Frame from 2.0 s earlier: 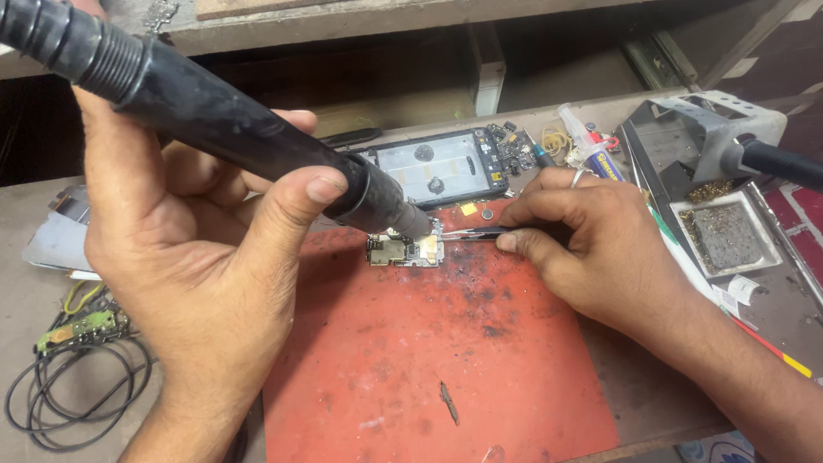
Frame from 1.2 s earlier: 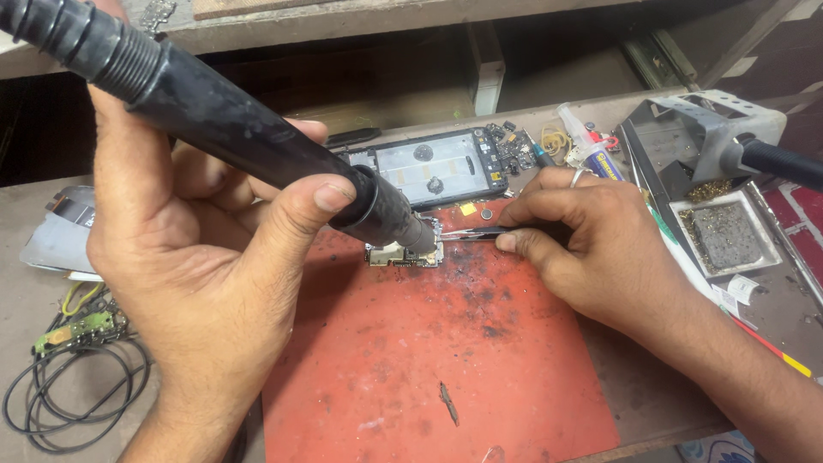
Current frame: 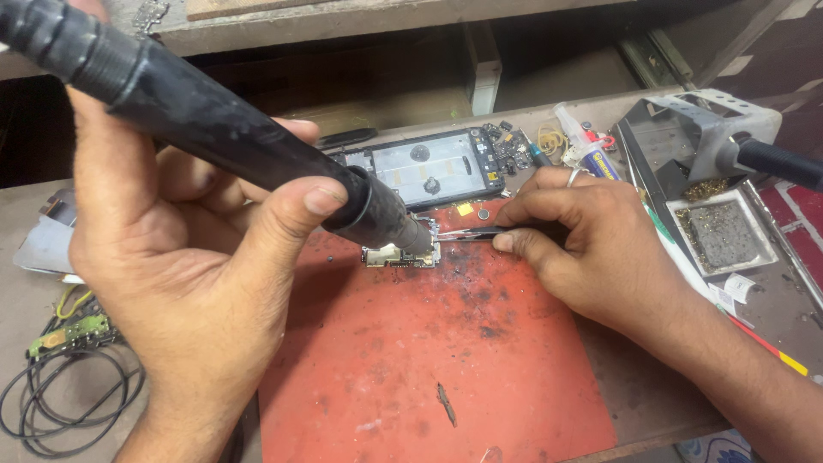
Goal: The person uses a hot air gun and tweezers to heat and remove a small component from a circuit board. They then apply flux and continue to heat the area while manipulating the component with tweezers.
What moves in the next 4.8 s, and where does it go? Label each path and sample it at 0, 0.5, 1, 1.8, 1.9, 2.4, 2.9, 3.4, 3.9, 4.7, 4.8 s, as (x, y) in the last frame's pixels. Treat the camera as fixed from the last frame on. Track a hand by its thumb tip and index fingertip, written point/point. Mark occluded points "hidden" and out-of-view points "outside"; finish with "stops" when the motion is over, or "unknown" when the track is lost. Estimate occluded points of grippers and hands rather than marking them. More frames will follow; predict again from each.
black hot air gun: (240, 140) (248, 140) (242, 141) (248, 147) (252, 149) (258, 152) (257, 152) (231, 142) (218, 136) (256, 147) (257, 147)
left hand: (333, 178)/(108, 38) (337, 176)/(122, 33) (334, 176)/(120, 41) (338, 187)/(123, 35) (343, 189)/(133, 36) (344, 194)/(139, 41) (344, 192)/(144, 40) (323, 173)/(89, 28) (310, 172)/(62, 43) (342, 180)/(129, 47) (340, 178)/(137, 46)

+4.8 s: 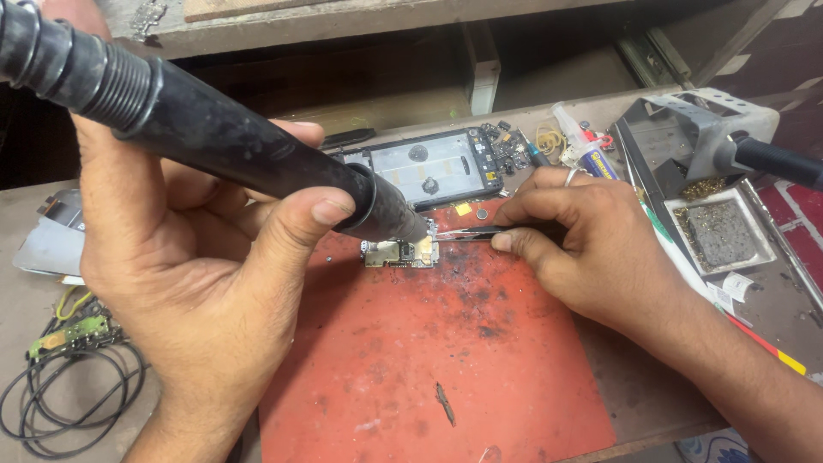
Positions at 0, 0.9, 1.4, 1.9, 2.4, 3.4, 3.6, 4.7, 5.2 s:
black hot air gun: (248, 148) (232, 136) (227, 138) (237, 139) stops
left hand: (332, 178)/(125, 47) (325, 175)/(89, 37) (323, 175)/(62, 15) (319, 172)/(103, 18) (330, 175)/(62, 10) (330, 175)/(69, 8) (324, 171)/(66, 15) stops

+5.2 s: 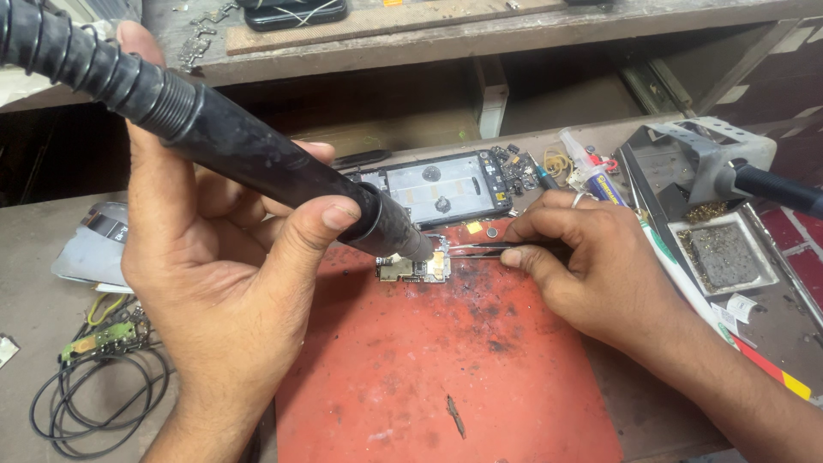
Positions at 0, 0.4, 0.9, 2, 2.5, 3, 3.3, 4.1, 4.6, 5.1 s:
black hot air gun: (274, 165) (271, 164) (272, 164) (278, 167) (281, 167) (282, 167) (286, 165) (283, 166) (283, 169) (291, 170)
left hand: (345, 194)/(138, 59) (343, 195)/(133, 59) (344, 195)/(141, 63) (348, 198)/(150, 67) (351, 196)/(153, 69) (351, 195)/(155, 67) (353, 198)/(154, 76) (357, 196)/(152, 64) (357, 201)/(175, 71) (366, 205)/(180, 69)

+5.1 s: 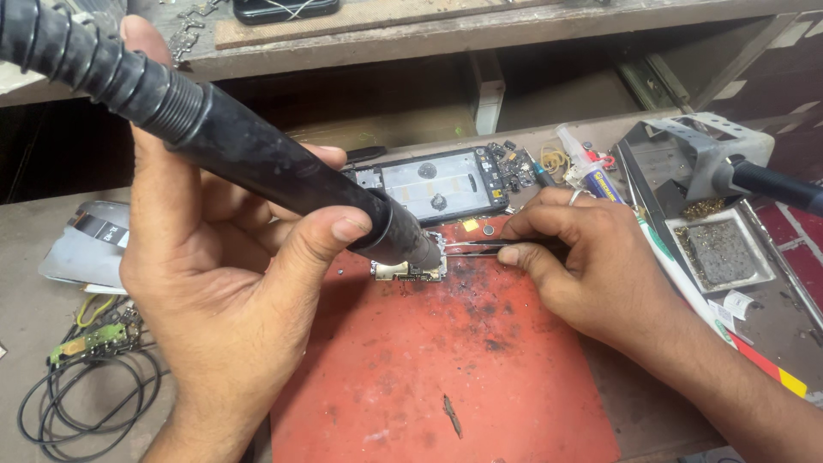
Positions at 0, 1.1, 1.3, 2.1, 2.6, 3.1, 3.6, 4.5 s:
black hot air gun: (279, 168) (271, 167) (269, 163) (273, 166) (272, 165) (269, 166) (264, 164) (263, 158)
left hand: (357, 203)/(162, 64) (351, 200)/(151, 62) (353, 200)/(142, 46) (357, 197)/(139, 52) (355, 199)/(131, 53) (355, 198)/(129, 52) (346, 197)/(130, 59) (342, 191)/(126, 53)

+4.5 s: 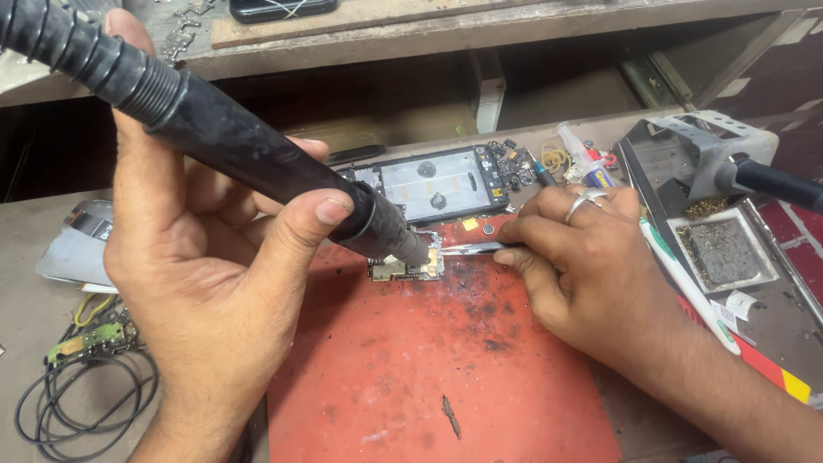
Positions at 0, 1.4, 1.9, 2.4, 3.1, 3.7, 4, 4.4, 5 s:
black hot air gun: (262, 156) (258, 153) (255, 153) (247, 154) (247, 153) (243, 149) (238, 149) (242, 154) (240, 155)
left hand: (342, 189)/(124, 49) (338, 182)/(122, 40) (330, 178)/(120, 44) (323, 178)/(116, 45) (321, 175)/(127, 42) (319, 172)/(119, 41) (317, 175)/(112, 44) stops
right hand: (516, 255)/(509, 244) (513, 251)/(508, 244) (515, 244)/(507, 241) (510, 243)/(505, 238) (500, 246)/(504, 241) (503, 248)/(508, 241) stops

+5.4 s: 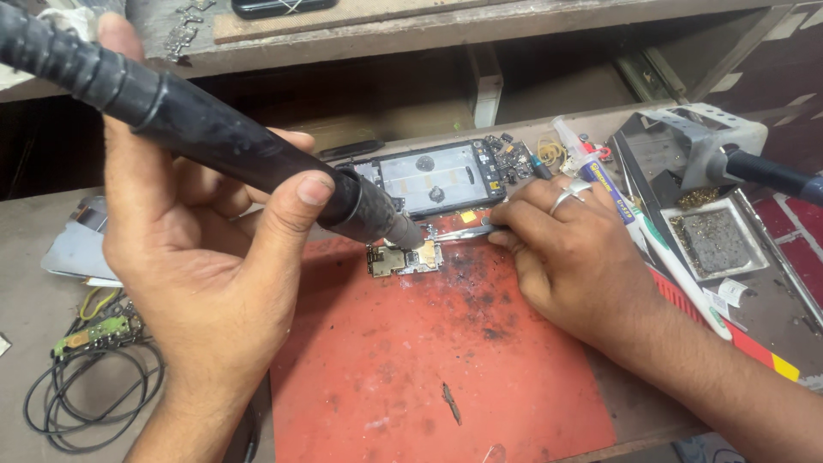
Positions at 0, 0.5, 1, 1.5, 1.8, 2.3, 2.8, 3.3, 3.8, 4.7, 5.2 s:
black hot air gun: (244, 150) (227, 148) (245, 157) (210, 145) (219, 149) (226, 150) (213, 141) (199, 141) stops
metal tweezers: (489, 230) (490, 225) (492, 222) (500, 211) (505, 222) (537, 209) (532, 196) (485, 179) (482, 177) (473, 186) (469, 185)
left hand: (319, 173)/(114, 54) (303, 166)/(93, 48) (322, 176)/(123, 46) (292, 164)/(79, 50) (289, 166)/(76, 49) (302, 166)/(89, 51) (288, 155)/(78, 55) (276, 153)/(70, 56) (271, 154)/(75, 53) stops
right hand: (505, 238)/(502, 229) (513, 235)/(504, 218) (503, 228)/(501, 215) (514, 219)/(508, 198) (500, 226)/(508, 211) (523, 215)/(530, 196) (520, 201)/(516, 189) (483, 193)/(478, 173) (473, 185)/(481, 163) (454, 205)/(468, 187) (453, 201)/(465, 183)

